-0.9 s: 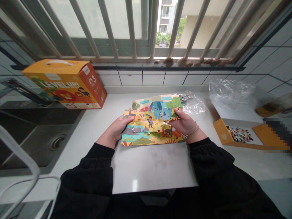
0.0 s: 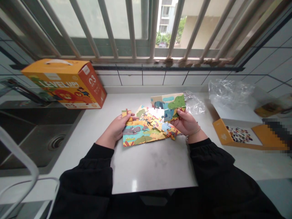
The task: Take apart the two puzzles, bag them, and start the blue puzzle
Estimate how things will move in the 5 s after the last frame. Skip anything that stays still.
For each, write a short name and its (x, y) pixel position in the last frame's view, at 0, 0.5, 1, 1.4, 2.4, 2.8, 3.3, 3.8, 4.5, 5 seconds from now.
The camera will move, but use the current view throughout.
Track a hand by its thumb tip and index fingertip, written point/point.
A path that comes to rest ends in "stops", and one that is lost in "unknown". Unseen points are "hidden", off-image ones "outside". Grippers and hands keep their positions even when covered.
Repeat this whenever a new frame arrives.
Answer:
left hand: (132, 114)/(134, 115) (132, 112)/(133, 113) (134, 113)/(135, 114) (133, 109)/(132, 110) (151, 121)/(148, 120) (144, 116)/(136, 114) (147, 117)/(142, 114) (149, 114)/(145, 110) (148, 119)/(144, 112) (149, 112)/(147, 109)
right hand: (176, 110)/(174, 106) (165, 114)/(167, 112) (171, 112)/(167, 109) (164, 115)/(165, 108) (150, 122)/(152, 117) (159, 116)/(165, 113) (157, 119)/(162, 111) (161, 110)/(162, 112) (152, 121)/(157, 110) (154, 117)/(158, 111)

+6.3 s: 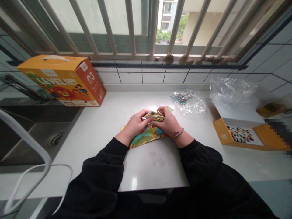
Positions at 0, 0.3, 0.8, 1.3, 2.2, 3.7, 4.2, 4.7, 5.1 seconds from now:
colorful animal jigsaw puzzle pieces: (153, 119) (154, 119) (153, 118) (140, 111) (158, 115) (156, 117) (159, 113) (161, 110) (162, 111)
left hand: (154, 119)/(154, 116) (156, 121)/(158, 114) (154, 119)/(155, 115) (140, 112)/(140, 108) (150, 119)/(152, 105) (146, 110)/(143, 109) (149, 112)/(149, 111) (152, 115)/(152, 112) (146, 109)/(147, 111)
right hand: (151, 122)/(156, 112) (150, 125)/(154, 111) (165, 109)/(166, 103) (165, 115)/(165, 107) (154, 118)/(156, 114) (159, 114)/(156, 111) (162, 110)/(161, 106) unknown

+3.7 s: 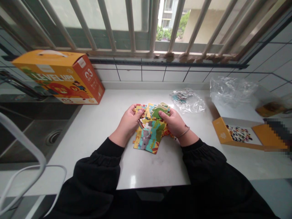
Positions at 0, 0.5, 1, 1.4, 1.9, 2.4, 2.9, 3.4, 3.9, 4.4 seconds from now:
colorful animal jigsaw puzzle pieces: (155, 116) (158, 111) (161, 109) (161, 110) (165, 106) (155, 117) (158, 115) (159, 113) (160, 112) (154, 119)
left hand: (145, 109)/(143, 107) (149, 110)/(149, 109) (152, 114)/(151, 111) (146, 107)/(147, 109) (151, 116)/(151, 112) (150, 111)/(155, 111) (147, 133)/(145, 122) (148, 131)/(147, 124) (142, 116)/(142, 112) (147, 120)/(151, 113)
right hand: (158, 112)/(156, 110) (161, 109)/(161, 105) unknown

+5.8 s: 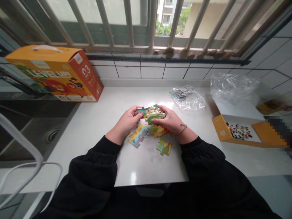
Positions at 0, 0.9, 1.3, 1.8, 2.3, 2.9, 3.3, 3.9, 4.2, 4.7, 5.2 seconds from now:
colorful animal jigsaw puzzle pieces: (154, 113) (155, 114) (155, 114) (156, 116) (155, 117) (157, 114) (154, 113) (152, 117) (140, 109) (142, 109) (145, 113)
left hand: (145, 114)/(144, 111) (142, 108)/(141, 108) (143, 108)/(141, 108) (142, 110)/(143, 109) (147, 109)/(151, 111) (141, 106)/(139, 107) (141, 106)/(142, 107) (154, 124)/(153, 115) (145, 113)/(140, 107) (146, 113)/(141, 106) (152, 120)/(149, 109)
right hand: (150, 121)/(154, 107) (152, 119)/(155, 113) (154, 117)/(155, 111) (157, 119)/(154, 112) (155, 119)/(153, 113) (158, 116)/(156, 109) (152, 118)/(155, 110) (151, 127)/(151, 107) (153, 120)/(156, 113) (156, 118)/(157, 112) (152, 115)/(152, 116)

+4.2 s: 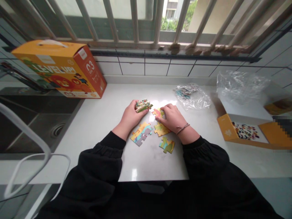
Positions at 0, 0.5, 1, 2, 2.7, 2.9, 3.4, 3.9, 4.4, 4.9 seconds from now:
colorful animal jigsaw puzzle pieces: (143, 106) (145, 106) (149, 110) (143, 104) (146, 106) (145, 108) (147, 109) (147, 109) stops
yellow, teal and gray puzzle section: (141, 133) (141, 133) (141, 133) (142, 133) (166, 111) (164, 111) (161, 112) (158, 119) (159, 116) hidden
left hand: (148, 110)/(143, 105) (149, 110)/(145, 104) (155, 117)/(152, 107) (148, 109)/(142, 102) (150, 113)/(144, 103) (150, 115)/(146, 103) (150, 117)/(149, 102) (150, 116)/(149, 103) (150, 120)/(150, 102) (153, 117)/(150, 106)
right hand: (156, 118)/(159, 111) (159, 116)/(160, 110) (155, 113)/(155, 114) (146, 136)/(147, 126) (167, 107)/(166, 103) (170, 108)/(170, 105) (165, 107)/(167, 106) (156, 124)/(157, 119) (156, 120)/(153, 112) (153, 115)/(152, 112)

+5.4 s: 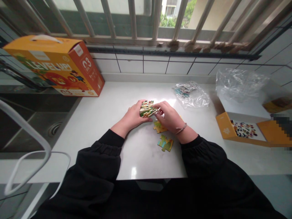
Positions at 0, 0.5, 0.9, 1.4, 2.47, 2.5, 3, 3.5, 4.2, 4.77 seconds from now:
colorful animal jigsaw puzzle pieces: (148, 109) (148, 108) (147, 108) (148, 108) (146, 107) (146, 107) (146, 106) (149, 111) (152, 116) (150, 113)
orange and yellow puzzle strip: (161, 127) (161, 127) (161, 127) (161, 127) (158, 124) (159, 124) (169, 115) (172, 107) (167, 108) (166, 111)
left hand: (152, 120)/(148, 103) (151, 115)/(149, 105) (152, 115)/(148, 105) (152, 116)/(149, 104) (150, 113)/(146, 104) (150, 113)/(146, 104) (150, 113)/(145, 103) (152, 119)/(149, 110) (154, 126)/(154, 108) (155, 121)/(152, 110)
right hand: (157, 114)/(152, 109) (173, 129)/(175, 119) (172, 130)/(172, 119) (159, 114)/(157, 114) (164, 122)/(170, 114) (164, 121)/(169, 113) (176, 106)/(176, 105) (185, 100)/(190, 100) (162, 112)/(157, 113) (164, 115)/(170, 100)

